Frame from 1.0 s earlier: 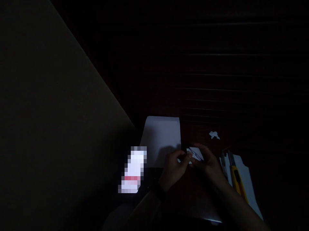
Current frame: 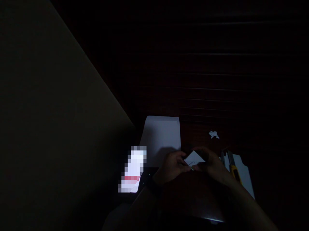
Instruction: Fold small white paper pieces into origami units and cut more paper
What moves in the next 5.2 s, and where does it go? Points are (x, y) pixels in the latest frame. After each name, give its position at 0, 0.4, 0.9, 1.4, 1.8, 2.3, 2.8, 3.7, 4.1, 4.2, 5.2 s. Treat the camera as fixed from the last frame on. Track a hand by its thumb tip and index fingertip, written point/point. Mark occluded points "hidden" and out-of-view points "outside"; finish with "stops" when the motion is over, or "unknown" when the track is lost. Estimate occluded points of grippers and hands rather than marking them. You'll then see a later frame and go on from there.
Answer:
small white origami paper: (194, 159) (194, 158) (188, 157) (187, 162) (189, 163) (189, 166) (190, 164) (189, 164) (188, 160) stops
left hand: (193, 170)/(191, 159) (194, 170)/(190, 155) (186, 151)/(186, 155) (186, 152)/(188, 157) (190, 156)/(190, 159) (191, 159)/(191, 160) (191, 160)/(191, 159) (191, 159)/(190, 159) (191, 158)/(190, 155) (191, 157)/(190, 154) (192, 159)/(192, 151)
right hand: (196, 166)/(194, 150) (192, 163)/(193, 149) (192, 164)/(192, 147) (196, 160)/(192, 155) (193, 164)/(191, 161) (195, 166)/(195, 164) (194, 161)/(195, 161) (195, 162)/(197, 163) (192, 155)/(192, 155) stops

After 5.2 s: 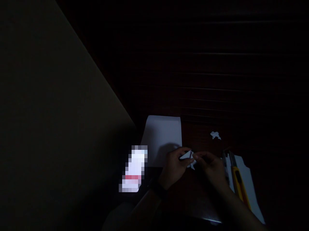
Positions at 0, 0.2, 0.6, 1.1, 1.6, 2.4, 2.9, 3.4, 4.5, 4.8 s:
small white origami paper: (189, 158) (189, 159) (190, 160) (192, 162) (193, 165) (190, 165) (192, 167) (192, 166) (192, 172) (192, 173)
left hand: (194, 159)/(193, 151) (194, 160)/(192, 151) (194, 160)/(193, 152) (192, 158)/(192, 152) (194, 164)/(193, 153) (191, 156)/(193, 160) (190, 159)/(193, 162) (190, 158)/(192, 162) (191, 161)/(192, 165) (191, 160)/(191, 165)
right hand: (196, 155)/(195, 155) (196, 155)/(195, 156) (195, 155)/(195, 154) (196, 155)/(195, 152) (196, 157)/(195, 154) (194, 158)/(195, 156) (192, 165)/(192, 156) (191, 165)/(193, 156) (192, 169)/(192, 158) (191, 165)/(191, 157)

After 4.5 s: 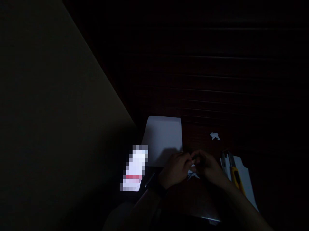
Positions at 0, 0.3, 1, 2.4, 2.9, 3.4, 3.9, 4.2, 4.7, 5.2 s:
small white origami paper: (193, 171) (193, 172) (194, 151) (191, 156) (190, 150) stops
left hand: (192, 161)/(192, 165) (191, 160)/(191, 164) (198, 155)/(196, 155) (195, 159)/(192, 150) (193, 153)/(188, 144) (190, 155)/(185, 144) (192, 156)/(190, 151) (191, 153)/(189, 152) (190, 150)/(188, 149) (189, 148)/(187, 143)
right hand: (192, 168)/(192, 157) (192, 165)/(191, 157) (201, 149)/(198, 147) (197, 155)/(197, 152) (196, 153)/(196, 150) (195, 155)/(193, 153) (195, 156)/(193, 156) (194, 154)/(193, 152) stops

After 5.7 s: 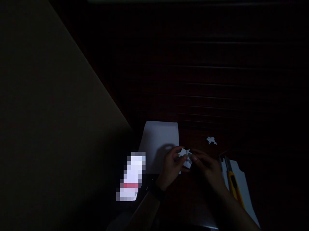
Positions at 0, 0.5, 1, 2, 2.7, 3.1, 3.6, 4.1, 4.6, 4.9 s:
small white origami paper: (186, 158) (188, 154) (190, 158) (192, 161) (192, 159) (192, 158) (192, 158) (192, 162) (187, 160) (190, 161)
left hand: (187, 156)/(185, 148) (193, 163)/(192, 156) (193, 169)/(190, 166) (195, 174)/(192, 164) (195, 168)/(192, 165) (195, 168)/(192, 166) (194, 167)/(189, 168) (194, 173)/(192, 170) (185, 159)/(185, 162) (192, 165)/(188, 155)
right hand: (195, 158)/(192, 157) (194, 158)/(194, 158) (192, 160)/(197, 154) (192, 163)/(199, 160) (193, 161)/(201, 162) (193, 161)/(203, 162) (192, 162)/(204, 163) (192, 163)/(204, 163) (190, 168)/(197, 164) (192, 169)/(202, 166)

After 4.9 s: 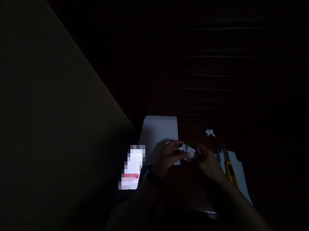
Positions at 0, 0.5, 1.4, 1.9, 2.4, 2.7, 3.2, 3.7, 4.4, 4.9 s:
small white origami paper: (187, 151) (181, 151) (186, 151) (188, 153) (187, 151) (188, 152) (187, 153) (186, 154) (188, 156) (189, 158)
left hand: (189, 155)/(186, 146) (185, 149)/(181, 142) (185, 147)/(188, 143) (189, 152)/(190, 148) (186, 149)/(187, 146) (187, 150)/(189, 148) (187, 149)/(188, 143) (187, 150)/(189, 145) (189, 151)/(188, 147) (189, 153)/(189, 148)
right hand: (190, 159)/(200, 156) (191, 158)/(187, 152) (193, 154)/(191, 150) (196, 154)/(193, 148) (196, 154)/(192, 148) (197, 153)/(193, 148) (194, 156)/(191, 150) (192, 156)/(190, 153) (193, 153)/(191, 154) (193, 154)/(193, 155)

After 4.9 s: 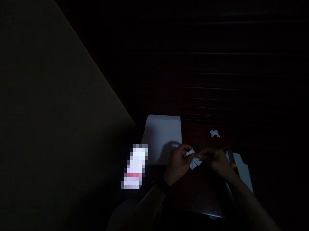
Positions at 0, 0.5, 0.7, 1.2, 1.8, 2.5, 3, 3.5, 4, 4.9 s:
left hand: (194, 155)/(193, 150) (195, 154)/(194, 150) (196, 155)/(195, 150) (201, 163)/(195, 156) (197, 159)/(197, 155) (198, 158)/(195, 154) (198, 158)/(195, 153) (197, 159)/(194, 154) (198, 157)/(193, 153) (198, 162)/(194, 153)

